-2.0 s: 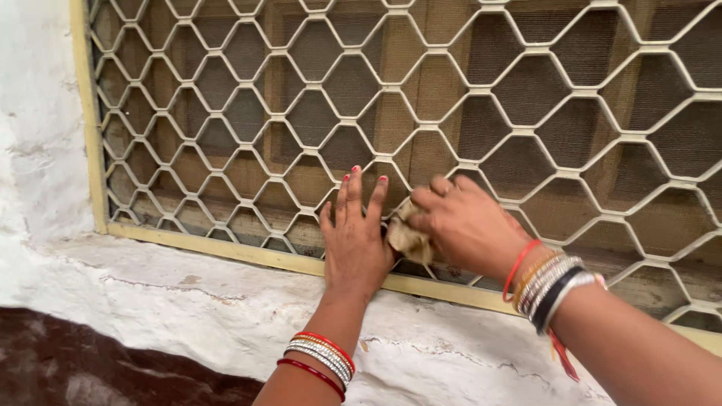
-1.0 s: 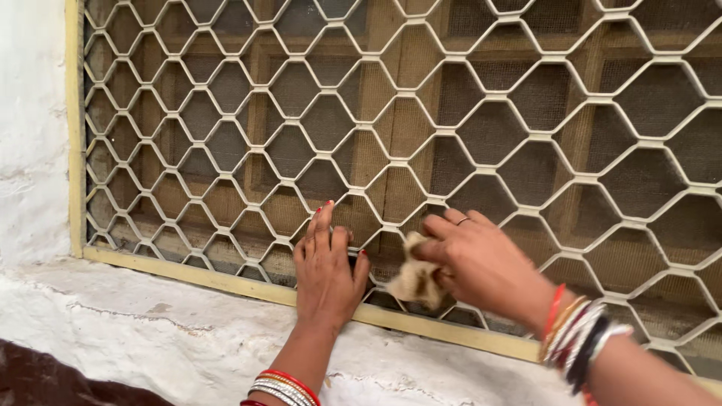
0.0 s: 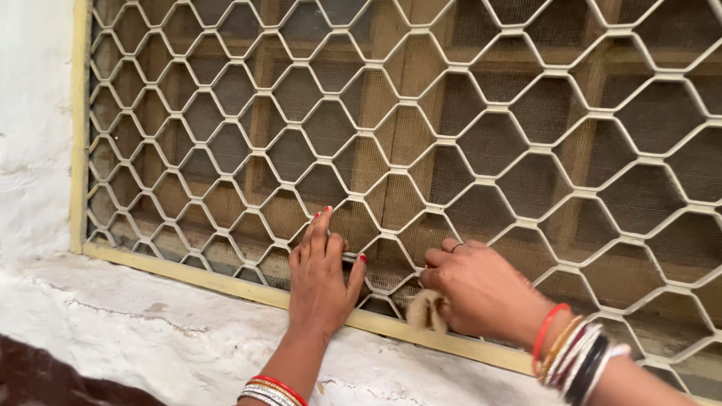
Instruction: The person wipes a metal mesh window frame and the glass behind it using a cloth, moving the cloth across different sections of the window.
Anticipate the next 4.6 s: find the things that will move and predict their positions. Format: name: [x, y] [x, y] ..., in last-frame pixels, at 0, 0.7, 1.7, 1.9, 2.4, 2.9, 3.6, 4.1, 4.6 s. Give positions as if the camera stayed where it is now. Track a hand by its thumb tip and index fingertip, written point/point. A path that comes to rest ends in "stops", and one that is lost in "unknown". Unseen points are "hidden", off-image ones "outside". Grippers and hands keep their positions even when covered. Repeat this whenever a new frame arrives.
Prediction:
beige cloth: [426, 311] [377, 259] [428, 291] [440, 268] [421, 278] [426, 286] [425, 289] [421, 311] [473, 270]
left hand: [361, 258]/[344, 245] [367, 281]/[359, 237] [370, 279]/[367, 251] [373, 278]/[367, 250] [376, 280]/[370, 247] [399, 268]/[387, 245] [395, 271]/[383, 246] stops
right hand: [448, 305]/[433, 286] [403, 275]/[387, 252] [457, 307]/[441, 278] [466, 285]/[451, 253] [452, 283]/[437, 270] [457, 307]/[440, 287] [452, 323]/[433, 307] [437, 317]/[438, 289] [507, 272]/[482, 249]

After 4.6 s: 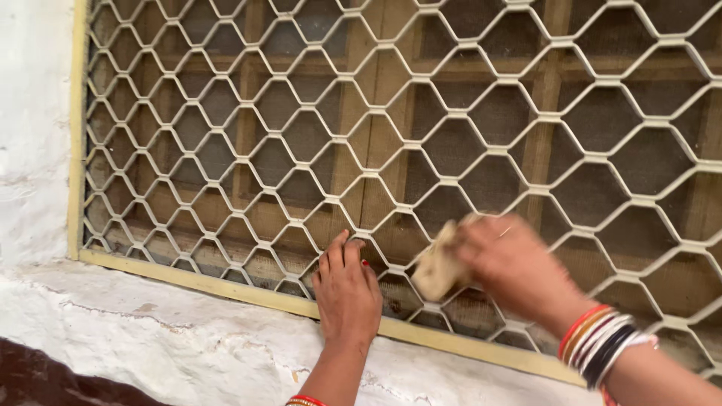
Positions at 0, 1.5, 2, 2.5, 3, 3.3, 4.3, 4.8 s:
beige cloth: [438, 263] [385, 243] [406, 229] [407, 271] [409, 285] [400, 274] [429, 271] [446, 280]
right hand: [468, 264]/[445, 243] [424, 248]/[397, 226] [447, 238]/[422, 213] [435, 278]/[432, 265] [438, 295]/[437, 282] [428, 289]/[415, 255] [458, 271]/[438, 248] [459, 313]/[443, 271]

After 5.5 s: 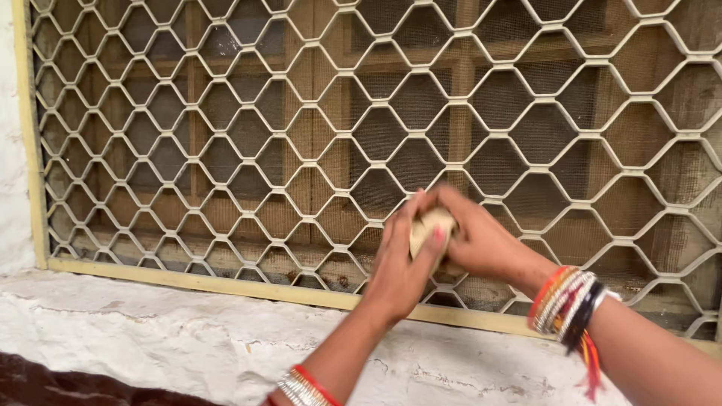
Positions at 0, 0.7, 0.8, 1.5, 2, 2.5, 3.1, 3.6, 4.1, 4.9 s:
beige cloth: [430, 232] [455, 267] [466, 253] [529, 230] [522, 246] [480, 223] [517, 224] [526, 218] [523, 251] [588, 206]
left hand: [433, 230]/[420, 198] [458, 281]/[461, 271] [450, 266]/[455, 252] [522, 237]/[524, 219] [515, 247]/[520, 237] [505, 239]/[500, 230] [499, 225]/[497, 224] [515, 220]/[512, 214] [506, 245]/[507, 244] [581, 222]/[597, 204]
right hand: [432, 243]/[423, 216] [509, 292]/[472, 182] [510, 293]/[476, 184] [531, 263]/[544, 167] [537, 263]/[553, 173] [540, 263]/[545, 181] [541, 264]/[547, 183] [601, 233]/[608, 176] stops

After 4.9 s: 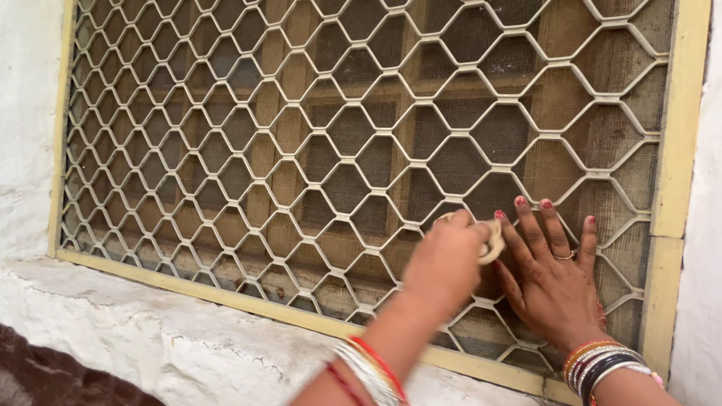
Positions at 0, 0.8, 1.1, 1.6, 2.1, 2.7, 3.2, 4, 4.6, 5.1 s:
beige cloth: [479, 237] [486, 226] [499, 203] [523, 179] [486, 192] [430, 197] [390, 164] [351, 187] [348, 183] [354, 157]
left hand: [470, 252]/[489, 236] [482, 231]/[489, 227] [517, 222]/[519, 208] [546, 215]/[546, 200] [509, 232]/[508, 218] [450, 228]/[448, 214] [399, 189]/[405, 171] [357, 213]/[362, 200] [347, 207]/[357, 185] [363, 190]/[370, 180]
right hand: [497, 267]/[500, 215] [508, 264]/[530, 207] [535, 257]/[556, 204] [549, 250]/[582, 200] [541, 249]/[557, 206] [471, 224]/[486, 187] [436, 234]/[450, 188] [375, 238]/[388, 180] [367, 247]/[378, 187] [368, 244]/[382, 185]

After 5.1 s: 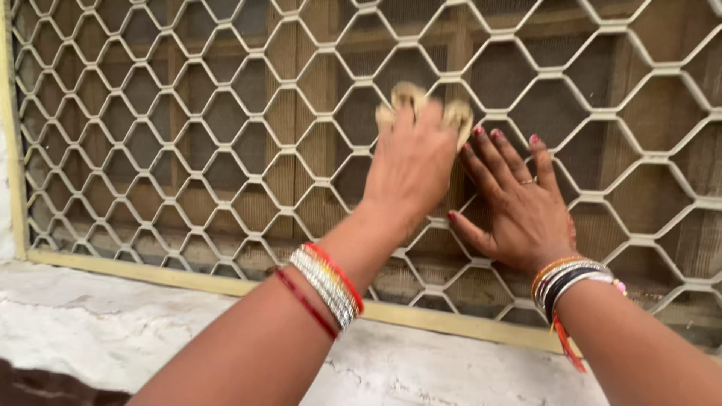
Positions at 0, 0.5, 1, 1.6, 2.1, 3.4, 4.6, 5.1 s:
beige cloth: [424, 111] [420, 66] [459, 75] [432, 61] [435, 90] [544, 96] [539, 73] [530, 50]
left hand: [437, 150]/[442, 139] [453, 100]/[451, 89] [463, 125]/[463, 118] [452, 110]/[464, 63] [457, 117]/[461, 102] [525, 110]/[528, 98] [530, 104]/[546, 77] [536, 101]/[548, 78]
right hand: [453, 215]/[468, 143] [450, 217]/[479, 138] [452, 217]/[487, 170] [451, 217]/[484, 167] [452, 217]/[485, 147] [564, 95]/[571, 44] [589, 70]/[597, 22] [599, 30]/outside

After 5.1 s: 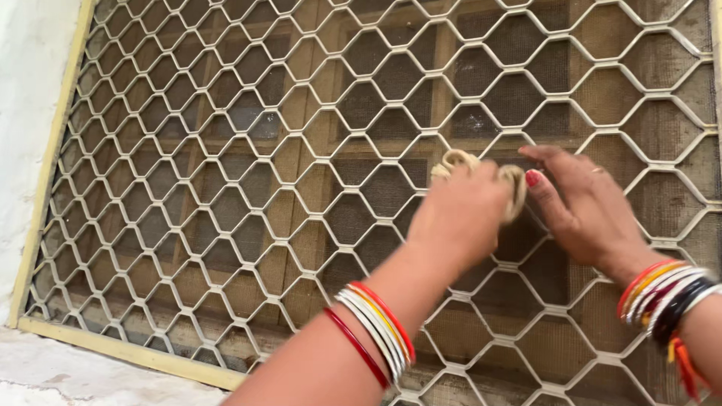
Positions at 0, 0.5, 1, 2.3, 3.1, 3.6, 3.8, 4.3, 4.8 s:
beige cloth: [483, 180] [446, 207] [472, 255] [481, 356] [506, 345] outside [577, 314] [613, 344] outside
left hand: [491, 222]/[501, 203] [453, 235]/[459, 218] [479, 284]/[478, 260] [470, 377]/[486, 361] [507, 376]/[512, 342] outside/[562, 381] [558, 342]/[579, 316] [613, 378]/[620, 347] outside
right hand: [531, 175]/[527, 145] [493, 260]/[463, 169] [514, 223]/[454, 164] [525, 355]/[489, 271] outside/[534, 308] outside/[560, 308] outside/[606, 290] outside/[638, 312] outside/[621, 335]

